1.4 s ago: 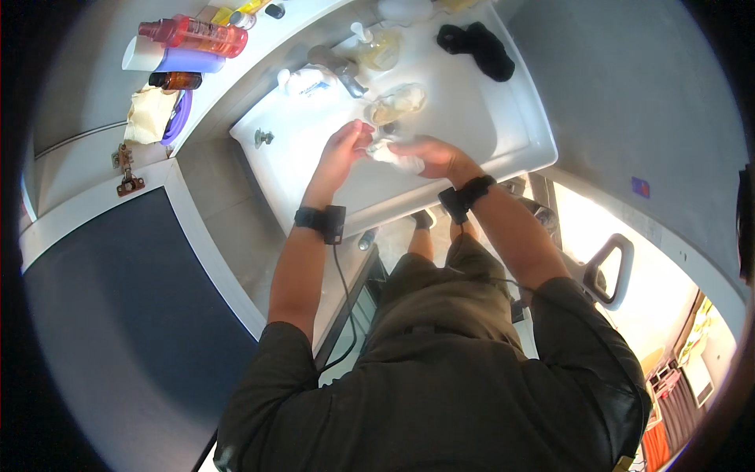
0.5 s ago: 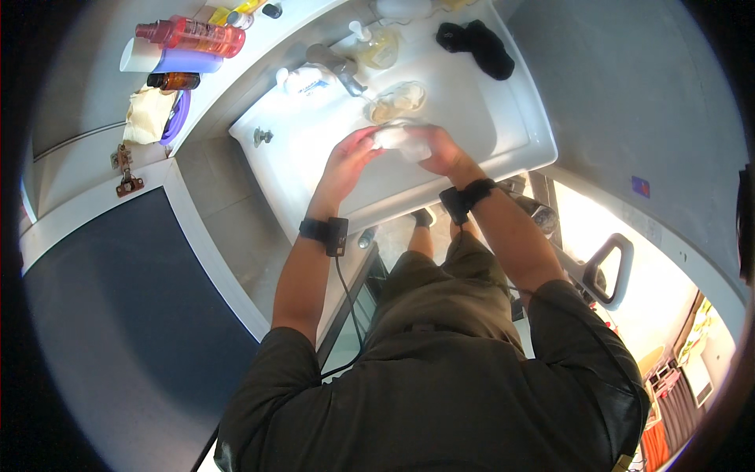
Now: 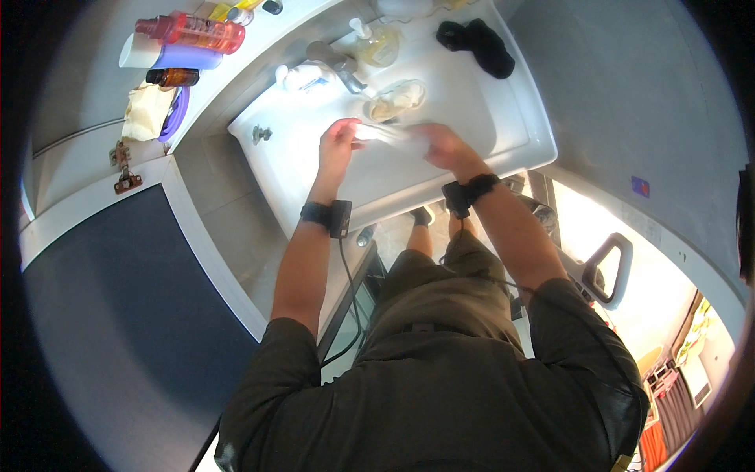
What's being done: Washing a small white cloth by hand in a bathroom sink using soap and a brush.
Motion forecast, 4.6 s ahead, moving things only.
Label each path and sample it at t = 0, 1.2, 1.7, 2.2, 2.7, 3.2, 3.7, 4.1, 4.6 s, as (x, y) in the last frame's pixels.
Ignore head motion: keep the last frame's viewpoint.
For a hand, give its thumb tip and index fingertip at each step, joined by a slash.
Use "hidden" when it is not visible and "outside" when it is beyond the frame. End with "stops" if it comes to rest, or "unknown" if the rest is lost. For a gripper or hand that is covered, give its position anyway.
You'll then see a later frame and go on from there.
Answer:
small white cloth: (387, 136) (386, 108) (384, 101) (390, 85) (384, 116) (400, 111) (391, 105) (371, 103) (368, 106)
small off-white cloth: (395, 100) (384, 95) (384, 97) (393, 82) hidden hidden hidden hidden hidden
left hand: (353, 123)/(359, 120) (379, 107)/(380, 100) (360, 95)/(362, 90) (359, 105)/(367, 109) (377, 91)/(382, 90) (377, 83)/(385, 82) (368, 98)/(372, 91) (357, 96)/(360, 88) (352, 112)/(351, 105)
right hand: (413, 142)/(405, 128) (407, 103)/(405, 84) (396, 109)/(399, 93) (376, 91)/(374, 94) (392, 130)/(401, 137) (419, 124)/(425, 133) (417, 100)/(413, 99) (402, 104)/(409, 102) (383, 85)/(377, 84)

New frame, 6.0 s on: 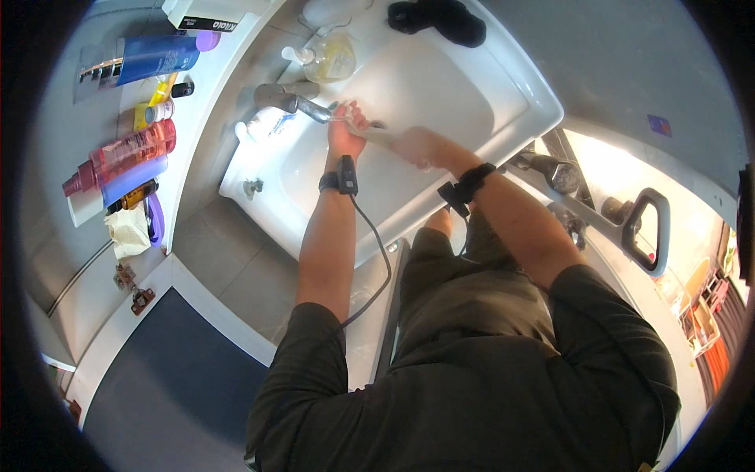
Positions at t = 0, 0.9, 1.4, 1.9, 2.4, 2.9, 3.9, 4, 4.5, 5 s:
small white cloth: (373, 135) (345, 126) (346, 123) (354, 115) (366, 121) (363, 121) (358, 121) (351, 126) (375, 126) (382, 117)
yellow soap bar: outside outside outside outside outside outside (363, 118) (361, 128) (378, 111) (392, 115)
left hand: (346, 100)/(351, 101) (347, 133)/(343, 99) (348, 126)/(346, 120) (348, 111)/(339, 101) (351, 98)/(353, 96) (346, 105)/(351, 93) (354, 121)/(352, 109) (350, 121)/(346, 110) (374, 130)/(375, 115) (377, 124)/(379, 108)
right hand: (392, 144)/(404, 152) (343, 140)/(343, 137) (357, 121)/(352, 113) (365, 123)/(366, 104) (408, 49)/(408, 51) outside (367, 131)/(371, 105) (367, 144)/(374, 118) (385, 127)/(388, 119) (394, 119)/(394, 112)

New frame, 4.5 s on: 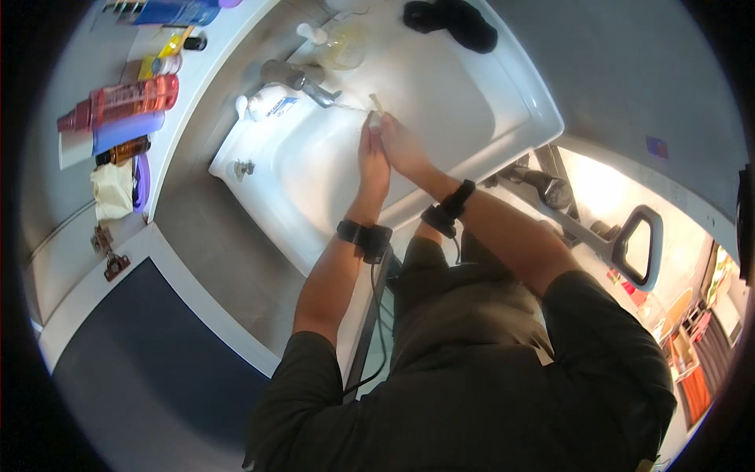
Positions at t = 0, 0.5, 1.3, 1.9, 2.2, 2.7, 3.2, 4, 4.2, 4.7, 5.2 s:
small white cloth: (373, 120) (381, 112) (384, 111) (386, 109) (384, 109) (385, 125) (373, 117) (356, 119) (363, 126) (371, 147) (357, 117)
yellow soap bar: (377, 106) (393, 110) (383, 126) (383, 121) (383, 122) (404, 101) (402, 107) (387, 132) (387, 101) (384, 99) (382, 113)
left hand: (371, 124)/(374, 110) (375, 118)/(379, 103) (365, 108)/(381, 102) (373, 109)/(389, 102) (371, 111)/(381, 101) (374, 114)/(390, 104) (357, 95)/(377, 98) (356, 104)/(376, 110) (364, 105)/(379, 99) (358, 110)/(384, 114) (353, 101)/(374, 103)
right hand: (382, 123)/(386, 116) (394, 114)/(394, 109) (378, 155)/(390, 127) (382, 146)/(394, 120) (381, 148)/(393, 121) (396, 122)/(407, 104) (400, 127)/(392, 112) (385, 154)/(395, 125) (387, 129)/(395, 97) (385, 133)/(393, 93) (380, 151)/(392, 115)

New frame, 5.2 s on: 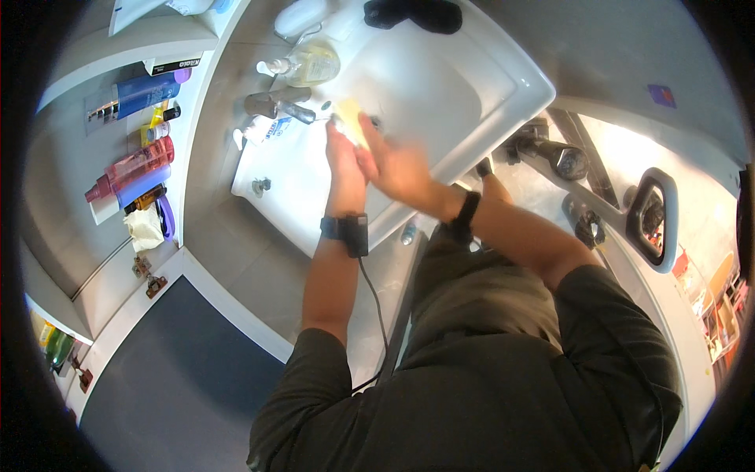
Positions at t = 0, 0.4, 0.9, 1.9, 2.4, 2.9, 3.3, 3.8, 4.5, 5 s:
small white cloth: (340, 126) (358, 131) (353, 130) (363, 123) (375, 144) (366, 148) (363, 145) (364, 145) (369, 151) (369, 136)
yellow soap bar: (350, 122) (358, 96) (357, 115) (407, 110) (386, 22) outside outside outside outside outside
left hand: (331, 113)/(354, 108) (343, 115)/(360, 106) (342, 117)/(360, 112) (363, 112)/(366, 102) (362, 125)/(363, 115) (358, 136)/(358, 128) (350, 127)/(356, 127) (347, 125)/(355, 134) (352, 129)/(360, 137) (355, 129)/(360, 114)
right hand: (362, 155)/(367, 118) (365, 121)/(372, 92) (365, 143)/(372, 109) (423, 129)/(422, 102) outside outside outside outside outside (366, 131)/(367, 108)

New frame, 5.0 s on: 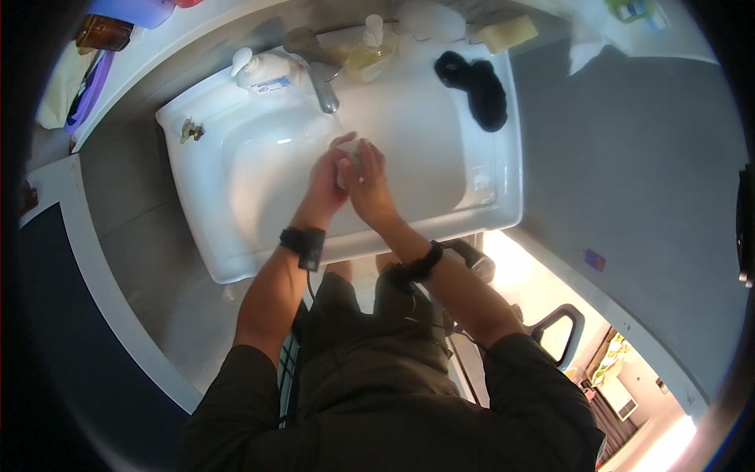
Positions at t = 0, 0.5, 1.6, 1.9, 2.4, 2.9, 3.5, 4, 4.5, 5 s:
small white cloth: (350, 163) hidden hidden (353, 172) (360, 162) (358, 152) (364, 153) (360, 154) (351, 152) (375, 157)
left hand: (343, 146)/(355, 135) (364, 158)/(371, 133) (379, 159)/(380, 129) (366, 163)/(364, 133) (368, 153)/(376, 129) (357, 158)/(365, 141) (370, 157)/(374, 138) (369, 148)/(376, 124) (351, 141)/(356, 147) (376, 165)/(378, 142)
right hand: (352, 156)/(368, 135) (368, 152)/(371, 135) (385, 145)/(367, 130) (374, 155)/(357, 142) (366, 159)/(358, 145) (382, 142)/(370, 130) (379, 143)/(355, 143) (365, 151)/(338, 158) (370, 162)/(353, 157) (397, 148)/(376, 138)

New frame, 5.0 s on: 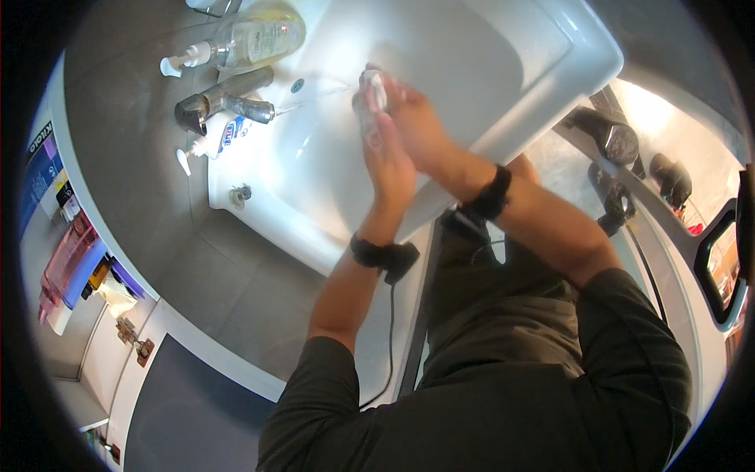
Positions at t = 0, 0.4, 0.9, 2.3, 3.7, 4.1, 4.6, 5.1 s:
small white cloth: (373, 100) (359, 106) (366, 116) (364, 120) (388, 137) (356, 139) (386, 144) (417, 105)
left hand: (373, 113)/(366, 82) (347, 102)/(342, 75) (346, 98)/(362, 97) (369, 130)/(375, 116) (364, 113)/(376, 104) (339, 123)/(360, 110) (355, 111)/(373, 101) (338, 143)/(342, 134)
right hand: (387, 73)/(362, 79) (364, 108)/(360, 123) (380, 107)/(371, 108) (368, 103)/(359, 76) (376, 66)/(382, 83) (349, 110)/(361, 108) (365, 71)/(382, 80) (395, 80)/(399, 96)

